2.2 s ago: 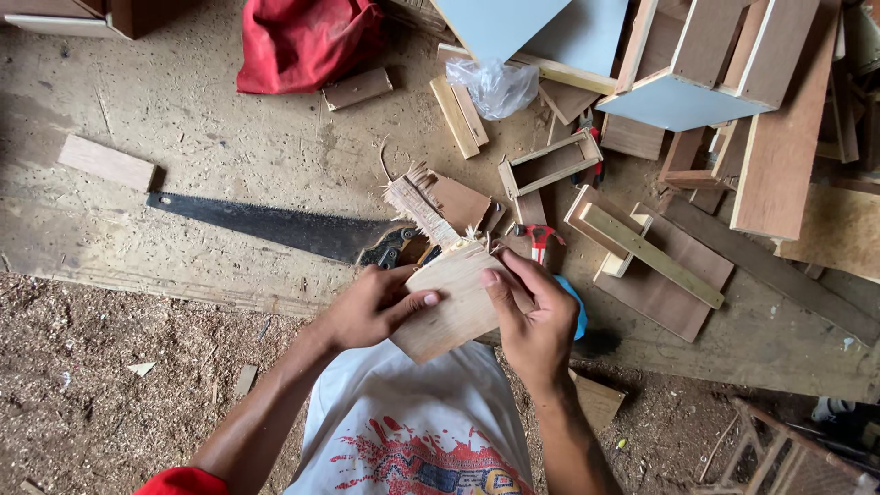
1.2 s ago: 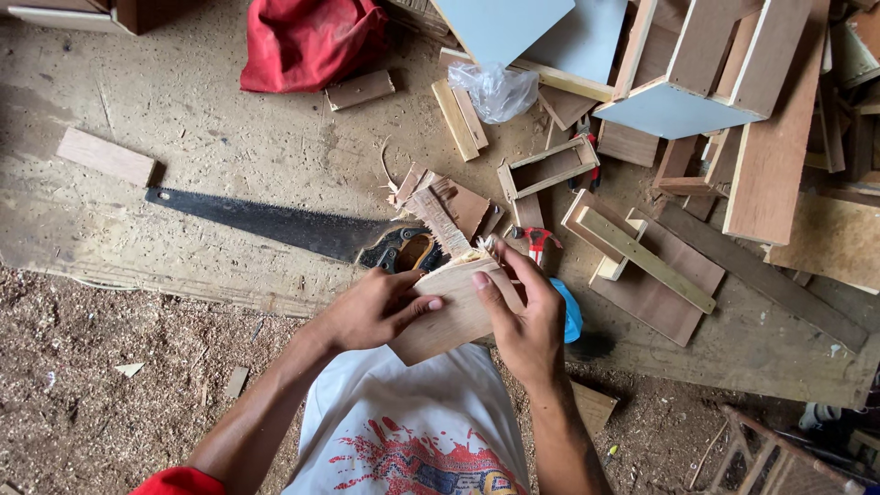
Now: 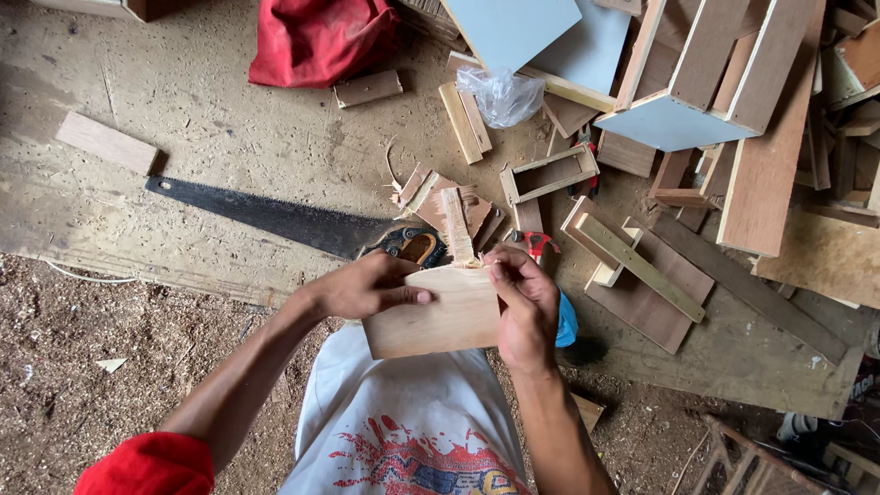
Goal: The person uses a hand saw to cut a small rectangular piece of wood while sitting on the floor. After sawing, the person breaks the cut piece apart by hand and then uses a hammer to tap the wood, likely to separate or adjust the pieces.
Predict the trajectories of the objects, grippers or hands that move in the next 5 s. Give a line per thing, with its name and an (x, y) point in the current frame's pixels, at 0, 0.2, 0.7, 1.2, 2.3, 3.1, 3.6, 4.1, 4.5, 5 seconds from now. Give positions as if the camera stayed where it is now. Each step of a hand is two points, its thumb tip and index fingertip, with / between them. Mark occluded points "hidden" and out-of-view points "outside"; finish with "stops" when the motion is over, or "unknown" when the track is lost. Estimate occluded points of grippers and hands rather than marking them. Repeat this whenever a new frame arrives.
small plywood piece with splintered edge: (437, 311) (436, 316) (439, 331) (436, 322) (395, 310) (400, 268) (354, 244) (348, 238) stops
red claw hammer: (535, 254) (535, 254) (535, 254) (535, 254) (535, 254) (535, 272) (502, 252) (402, 176) (373, 178) (381, 176)
left hand: (430, 299)/(422, 297) (426, 304)/(422, 301) (432, 318)/(442, 309) (432, 312)/(424, 307) (396, 314)/(388, 296) (394, 269)/(380, 250) (342, 225)/(330, 235) (332, 214)/(318, 230) (332, 213)/(317, 228) (333, 206)/(315, 225)
right hand: (494, 270)/(492, 262) (507, 281)/(504, 272) (500, 289)/(494, 271) (479, 279)/(471, 287) (469, 259)/(474, 225) (519, 303)/(537, 300) (491, 279)/(503, 270) (391, 211)/(404, 209) stops

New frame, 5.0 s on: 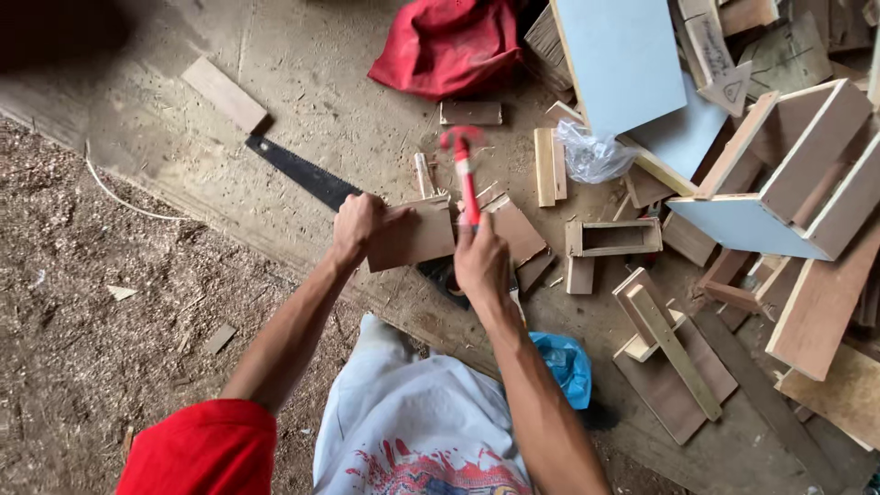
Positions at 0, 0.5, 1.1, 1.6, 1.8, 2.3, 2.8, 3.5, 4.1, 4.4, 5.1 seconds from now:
small plywood piece with splintered edge: (410, 234) (414, 228) (415, 225) (415, 226) (401, 173) (405, 171) (365, 157) (355, 148) (349, 130) (356, 141) (357, 160)
red claw hammer: (469, 193) (481, 197) (476, 199) (471, 198) (500, 206) (519, 225) (460, 202) (451, 164) (430, 197) (458, 158) (439, 198)
left hand: (406, 205)/(380, 217) (407, 198)/(382, 214) (413, 201)/(388, 213) (416, 202)/(389, 212) (410, 183)/(394, 178) (401, 206)/(436, 172) (360, 192)/(397, 148) (378, 192)/(395, 157) (373, 187)/(396, 146) (372, 181)/(394, 144) (378, 195)/(394, 152)
right hand: (462, 224)/(473, 227) (474, 228)/(485, 228) (462, 230)/(472, 235) (470, 225)/(482, 232) (493, 226)/(499, 240) (507, 245)/(515, 253) (457, 220)/(469, 223) (442, 211)/(449, 214) (430, 216)/(438, 217) (439, 201)/(445, 212) (436, 202)/(447, 209)

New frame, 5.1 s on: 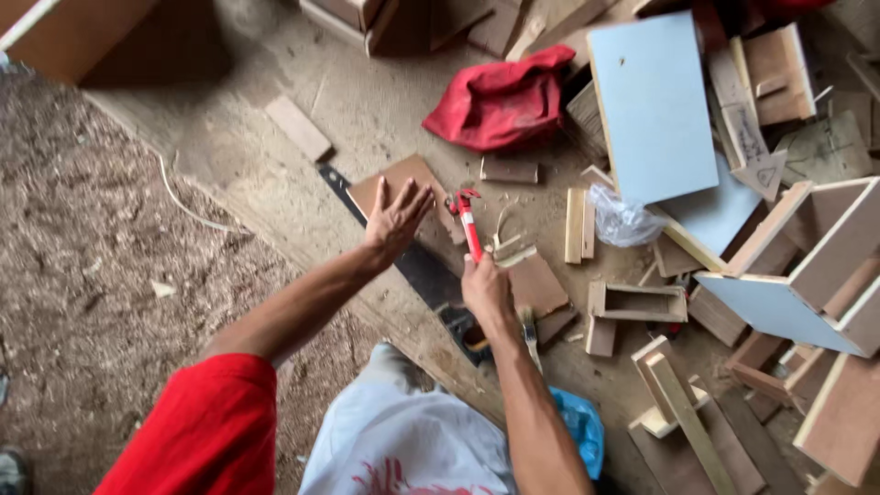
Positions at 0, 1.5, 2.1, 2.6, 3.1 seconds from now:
small plywood piece with splintered edge: (400, 193) (404, 188) (452, 296) (487, 250) (506, 286)
red claw hammer: (472, 237) (496, 244) (557, 273) stops
left hand: (414, 227)/(435, 190) (418, 218)/(442, 192) (418, 283)/(484, 296) (456, 184)/(461, 183) (505, 207)/(526, 246)
right hand: (467, 240)/(477, 248) (495, 266)/(505, 267) (520, 331)/(525, 277) (542, 323)/(539, 310) (528, 355)/(514, 341)

